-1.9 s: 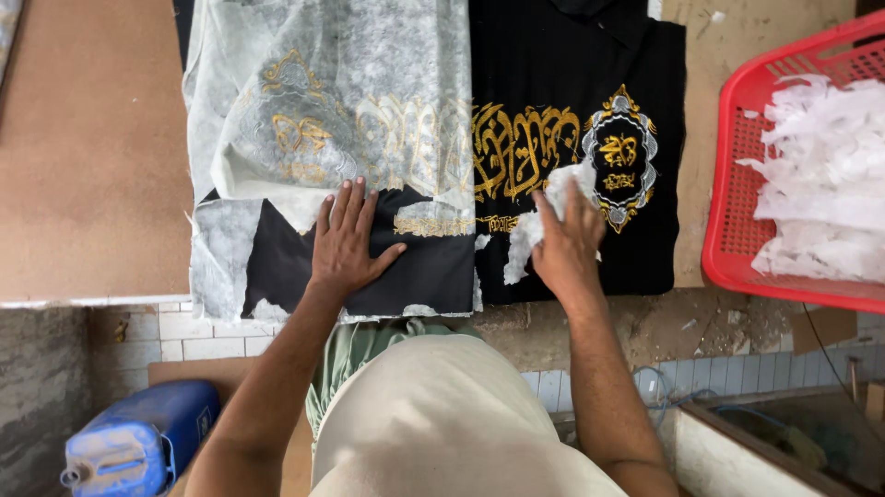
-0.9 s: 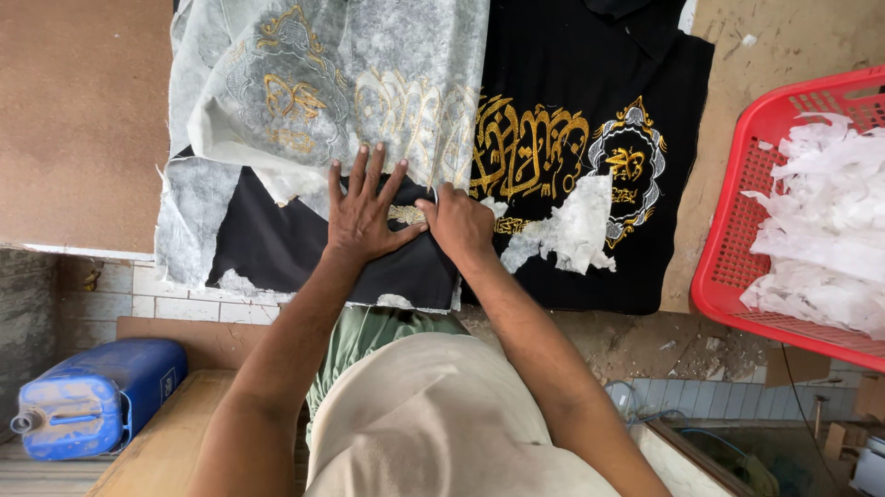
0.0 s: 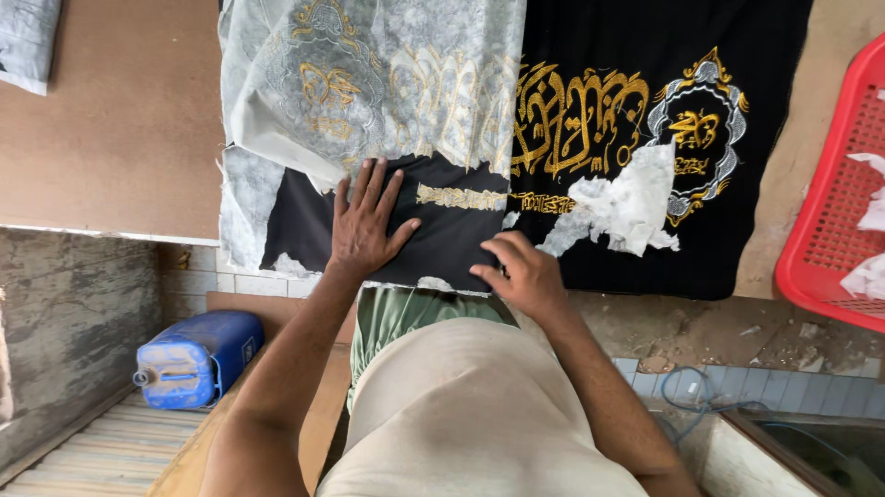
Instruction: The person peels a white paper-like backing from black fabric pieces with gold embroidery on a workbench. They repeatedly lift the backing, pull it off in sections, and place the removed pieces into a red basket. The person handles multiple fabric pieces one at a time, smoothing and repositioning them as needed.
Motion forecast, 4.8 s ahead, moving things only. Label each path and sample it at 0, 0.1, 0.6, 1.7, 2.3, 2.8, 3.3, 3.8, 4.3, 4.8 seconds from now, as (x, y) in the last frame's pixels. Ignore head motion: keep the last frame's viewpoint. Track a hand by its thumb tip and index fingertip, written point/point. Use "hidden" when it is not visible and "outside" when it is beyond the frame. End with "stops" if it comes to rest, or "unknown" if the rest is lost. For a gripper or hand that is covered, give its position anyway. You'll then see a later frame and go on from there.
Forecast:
black fabric piece with gold embroidery: (387, 200) (385, 196) (388, 193) (381, 194) stops
left hand: (418, 220)/(396, 169) (400, 232)/(378, 182) (398, 235)/(378, 185) (286, 226)/(279, 188) (286, 227)/(278, 190) (291, 225)/(277, 210) (486, 210)/(495, 170) stops
right hand: (474, 270)/(488, 246) (435, 300)/(442, 263) (556, 309)/(565, 309) (289, 266)/(299, 268) (339, 286)/(340, 265) (483, 296)/(499, 299) (508, 252)/(508, 257) (499, 257)/(511, 252) (489, 271)/(498, 261) (506, 310)/(505, 308)

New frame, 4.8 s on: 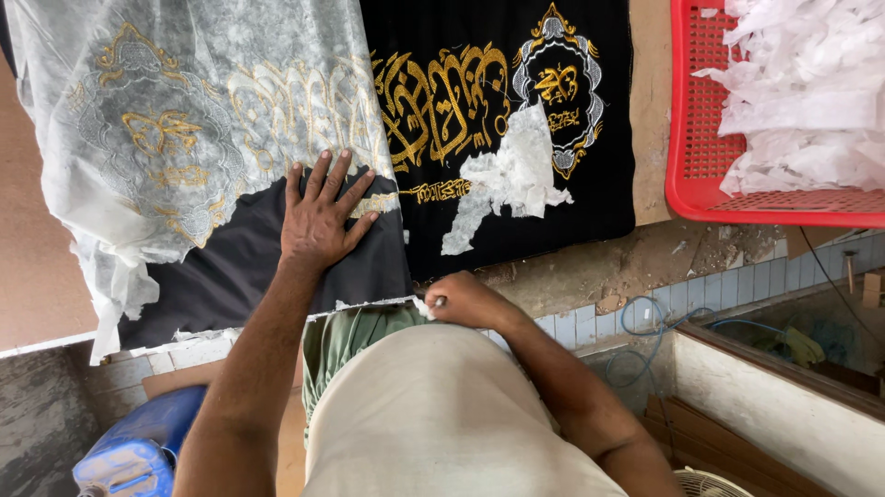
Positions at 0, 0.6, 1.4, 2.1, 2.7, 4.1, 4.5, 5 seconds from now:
black fabric piece with gold embroidery: (256, 221) (259, 213) (258, 208) (235, 204) (278, 194) (282, 192) (281, 199) (209, 194)
large white backing sheet: (187, 110) (187, 110) (187, 110) (161, 68) (161, 46) (163, 49) (140, 55) (116, 68)
left hand: (377, 215)/(371, 171) (375, 215)/(371, 173) (371, 218)/(362, 169) outside (89, 23)/outside outside outside (144, 314)/(91, 288)
right hand: (433, 304)/(432, 302) (450, 245)/(453, 189) (492, 218)/(509, 193) (303, 272)/(327, 236) (254, 299)/(291, 214) (248, 302)/(287, 216) (246, 301)/(284, 215) (188, 292)/(169, 212)

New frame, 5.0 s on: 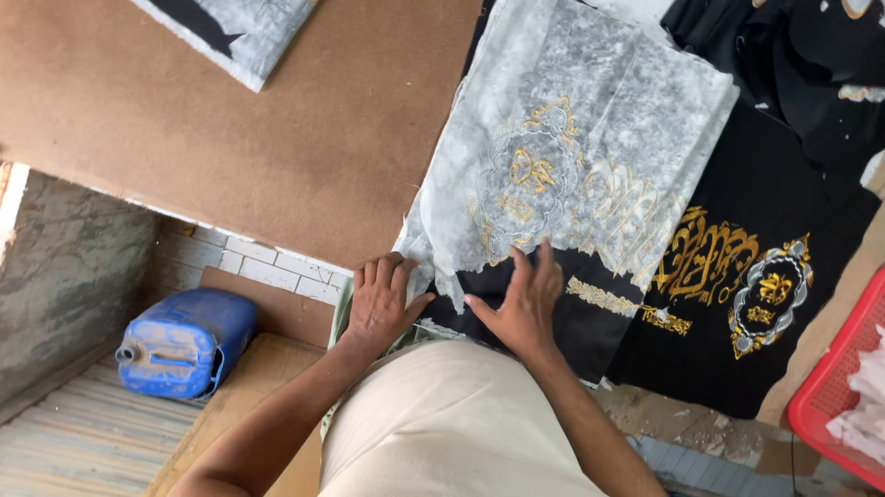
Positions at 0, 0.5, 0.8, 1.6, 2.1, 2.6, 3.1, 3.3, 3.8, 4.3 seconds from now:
black fabric piece with gold embroidery: (560, 255) (566, 261) (564, 249) (558, 226) (565, 195) (567, 201) (564, 193) (571, 192) (572, 185) (581, 184)
large white backing sheet: (567, 138) (581, 136) (580, 136) (601, 121) (627, 107) (655, 105) (681, 110) (720, 88) (700, 95) (823, 100)
left hand: (431, 298)/(413, 259) (430, 287)/(409, 250) (446, 250)/(439, 227) (467, 203)/(452, 172) (467, 203)/(451, 171) (465, 204)/(450, 173) (470, 201)/(456, 167) (530, 177)/(528, 151) (558, 103)/(528, 47) (566, 105)/(529, 49)
right hand: (470, 300)/(519, 248) (488, 201)/(494, 182) (443, 210)/(465, 180) (490, 95)/(499, 79) (527, 40)/outside (579, 20)/outside (748, 96)/(790, 56) (707, 102)/(789, 71) (576, 124)/(596, 138) (706, 156)/(777, 160)

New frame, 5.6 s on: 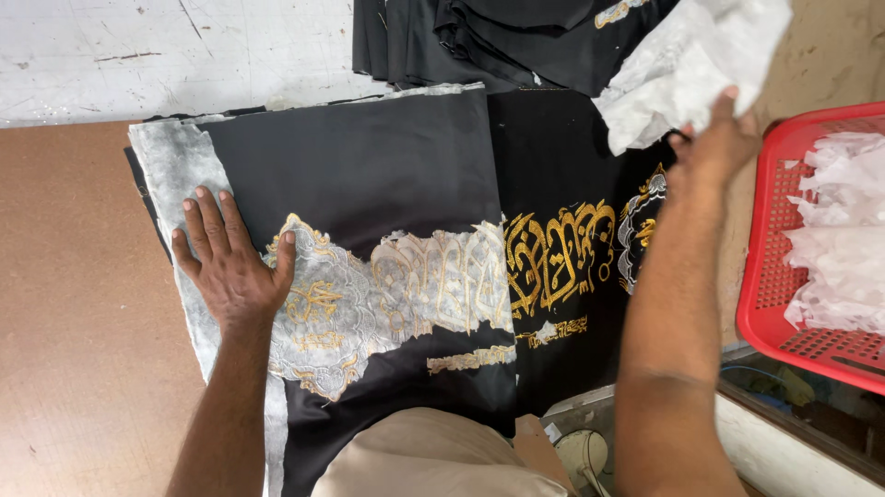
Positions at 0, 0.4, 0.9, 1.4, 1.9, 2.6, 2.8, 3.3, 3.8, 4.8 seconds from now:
black fabric piece with gold embroidery: (366, 276) (372, 286) (359, 289) (369, 286) (369, 268) (337, 264) (341, 266) (360, 279) (357, 332) (321, 344)
large white backing sheet: (691, 69) (835, 259) (792, 321) (792, 321) (775, 331) (804, 255) (761, 255) stops
white backing strip: (201, 235) (201, 235) (201, 235) (201, 235) (201, 235) (201, 235) (201, 235) (201, 235) (201, 235) (261, 290)
left hand: (287, 231)/(219, 194) (294, 240)/(221, 197) (325, 418)/(256, 389) (308, 430)/(243, 394) (303, 406)/(243, 373) (291, 425)/(225, 430) (293, 426)/(228, 430) (296, 440)/(229, 438) (258, 478)/(236, 476) (270, 461)/(179, 457)
right hand: (732, 94)/(717, 97) outside (608, 319)/(667, 313) (643, 316)/(677, 297) (694, 381)/(763, 385) (865, 285)/outside (605, 326)/(655, 295) (599, 319)/(622, 298) (561, 371)/(585, 362) (229, 463)/(220, 462)

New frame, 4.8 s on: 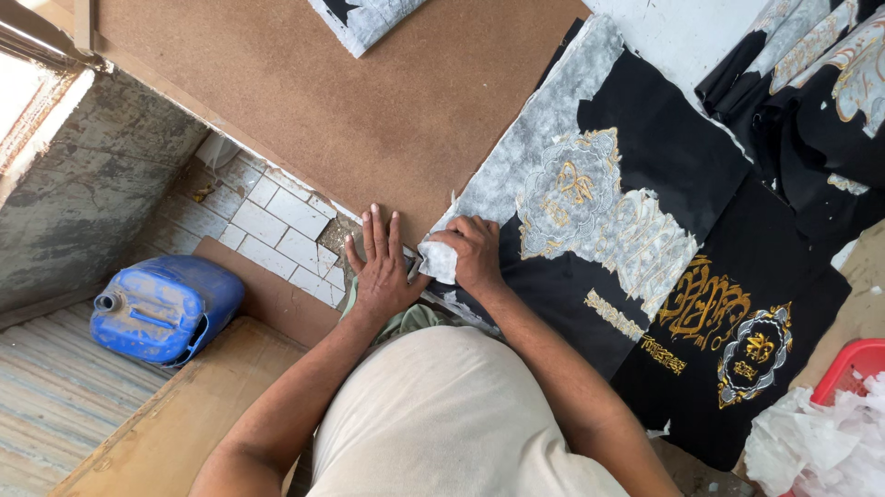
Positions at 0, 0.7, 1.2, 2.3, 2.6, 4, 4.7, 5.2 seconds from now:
black fabric piece with gold embroidery: (602, 214) (606, 215) (619, 215) (615, 190) (616, 184) (621, 185) (612, 200) (611, 197)
white backing strip: (498, 173) (507, 164) (497, 173) (537, 131) (546, 124) (580, 192) (517, 201) (523, 183)
left hand: (431, 277)/(394, 216) (452, 289)/(451, 254) (463, 272)/(452, 244) (478, 237)/(469, 229) (504, 216)/(507, 189) (498, 213)/(485, 159) (459, 248)/(425, 177) (458, 248)/(426, 175)
right hand: (437, 245)/(434, 239) (450, 224)/(461, 215) (463, 219)/(496, 175) (562, 127)/(567, 109) (555, 129)/(559, 113) (599, 227)/(606, 200) (445, 214)/(450, 206) (444, 214)/(453, 204)

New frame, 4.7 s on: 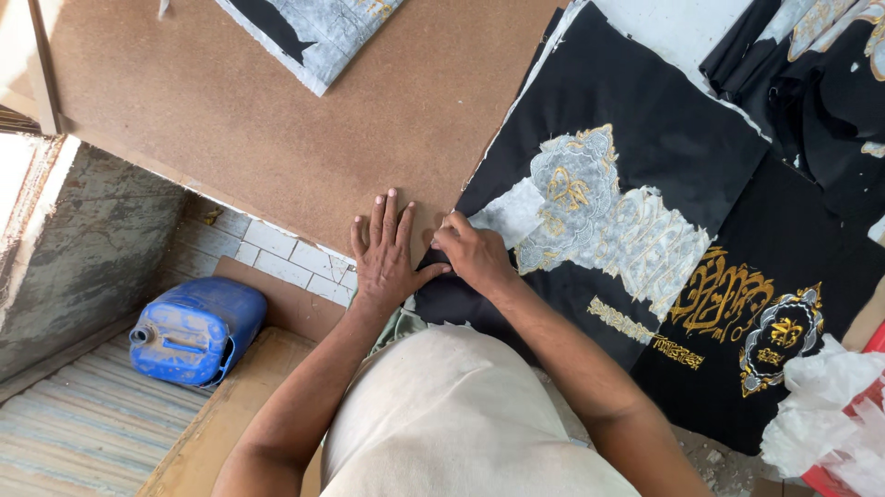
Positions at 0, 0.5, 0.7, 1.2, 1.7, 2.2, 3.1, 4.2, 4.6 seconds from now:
black fabric piece with gold embroidery: (608, 214) (606, 211) (602, 213) (605, 213) (594, 220) (565, 209) (563, 205) (743, 315) (739, 323)
large white backing sheet: (823, 414) (823, 414) (823, 414) (823, 414) (823, 414) (849, 417) outside outside outside
white backing strip: (509, 217) (511, 197) (514, 194) (563, 206) (647, 319) outside hidden hidden hidden
left hand: (452, 274)/(410, 205) (452, 274)/(411, 202) (451, 275)/(411, 203) (450, 272)/(409, 207) (447, 265)/(431, 254) (439, 255)/(419, 241) (437, 254)/(417, 264) (505, 307)/(489, 263) (475, 295)/(463, 255)
right hand: (434, 244)/(437, 236) (432, 244)/(440, 234) (432, 229)/(444, 224) (494, 195)/(502, 197) (613, 313)/(621, 318) outside outside (774, 462)/(786, 466) (757, 474)/outside

